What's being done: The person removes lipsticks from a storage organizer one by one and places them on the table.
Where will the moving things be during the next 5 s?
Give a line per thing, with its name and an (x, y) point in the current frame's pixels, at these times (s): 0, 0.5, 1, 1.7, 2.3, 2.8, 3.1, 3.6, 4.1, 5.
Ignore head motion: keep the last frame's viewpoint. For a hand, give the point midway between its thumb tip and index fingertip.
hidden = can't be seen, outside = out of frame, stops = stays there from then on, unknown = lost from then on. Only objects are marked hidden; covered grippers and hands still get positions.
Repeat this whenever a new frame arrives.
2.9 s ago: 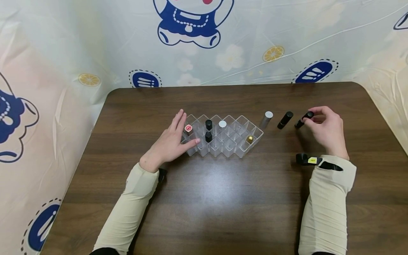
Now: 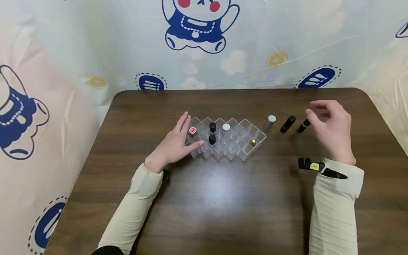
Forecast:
right hand: (304, 106) (266, 127) (249, 143) (249, 144) (249, 142) stops

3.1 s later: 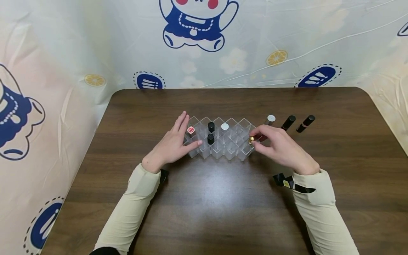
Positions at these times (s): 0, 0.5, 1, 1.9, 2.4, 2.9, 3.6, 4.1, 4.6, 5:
slim gold lipstick: (251, 142) (251, 141) (251, 140) (252, 138) (254, 137) (255, 136) (256, 136) (258, 135) (264, 133) (271, 130)
right hand: (246, 141) (245, 141) (245, 141) (246, 140) (247, 138) (248, 137) (251, 136) (253, 135) (259, 132) (266, 129)

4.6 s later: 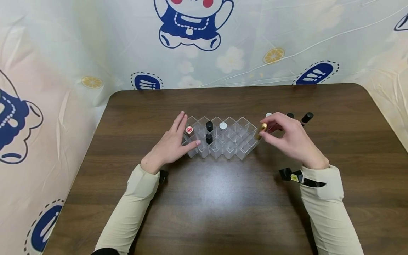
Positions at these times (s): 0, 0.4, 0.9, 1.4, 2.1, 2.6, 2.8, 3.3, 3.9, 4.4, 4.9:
slim gold lipstick: (261, 131) (268, 129) (278, 126) (289, 124) (303, 122) (309, 122) (312, 121) (319, 121) (321, 122) stops
right hand: (257, 130) (264, 127) (275, 125) (286, 122) (300, 119) (307, 119) (310, 118) (317, 118) (320, 119) stops

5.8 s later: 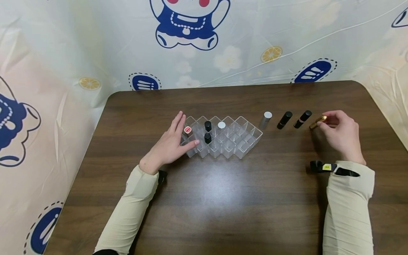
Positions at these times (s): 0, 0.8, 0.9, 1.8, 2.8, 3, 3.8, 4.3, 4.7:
right hand: (317, 119) (318, 117) (318, 117) (318, 117) (321, 117) (323, 116) (324, 107) (307, 105) (282, 107)

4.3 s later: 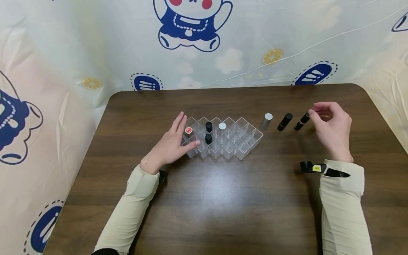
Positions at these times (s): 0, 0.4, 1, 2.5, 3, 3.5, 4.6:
right hand: (307, 107) (282, 109) (245, 121) (218, 128) (217, 128) (217, 128) (214, 126)

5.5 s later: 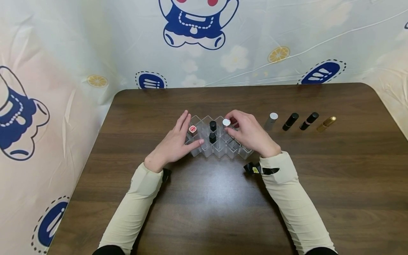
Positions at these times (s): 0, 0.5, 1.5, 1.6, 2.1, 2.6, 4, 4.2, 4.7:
silver lipstick with white top: (226, 126) (226, 126) (226, 124) (226, 124) (227, 122) (227, 120) (230, 117) (231, 117) (234, 118)
right hand: (219, 126) (220, 126) (219, 124) (220, 124) (220, 122) (220, 120) (224, 117) (224, 118) (227, 118)

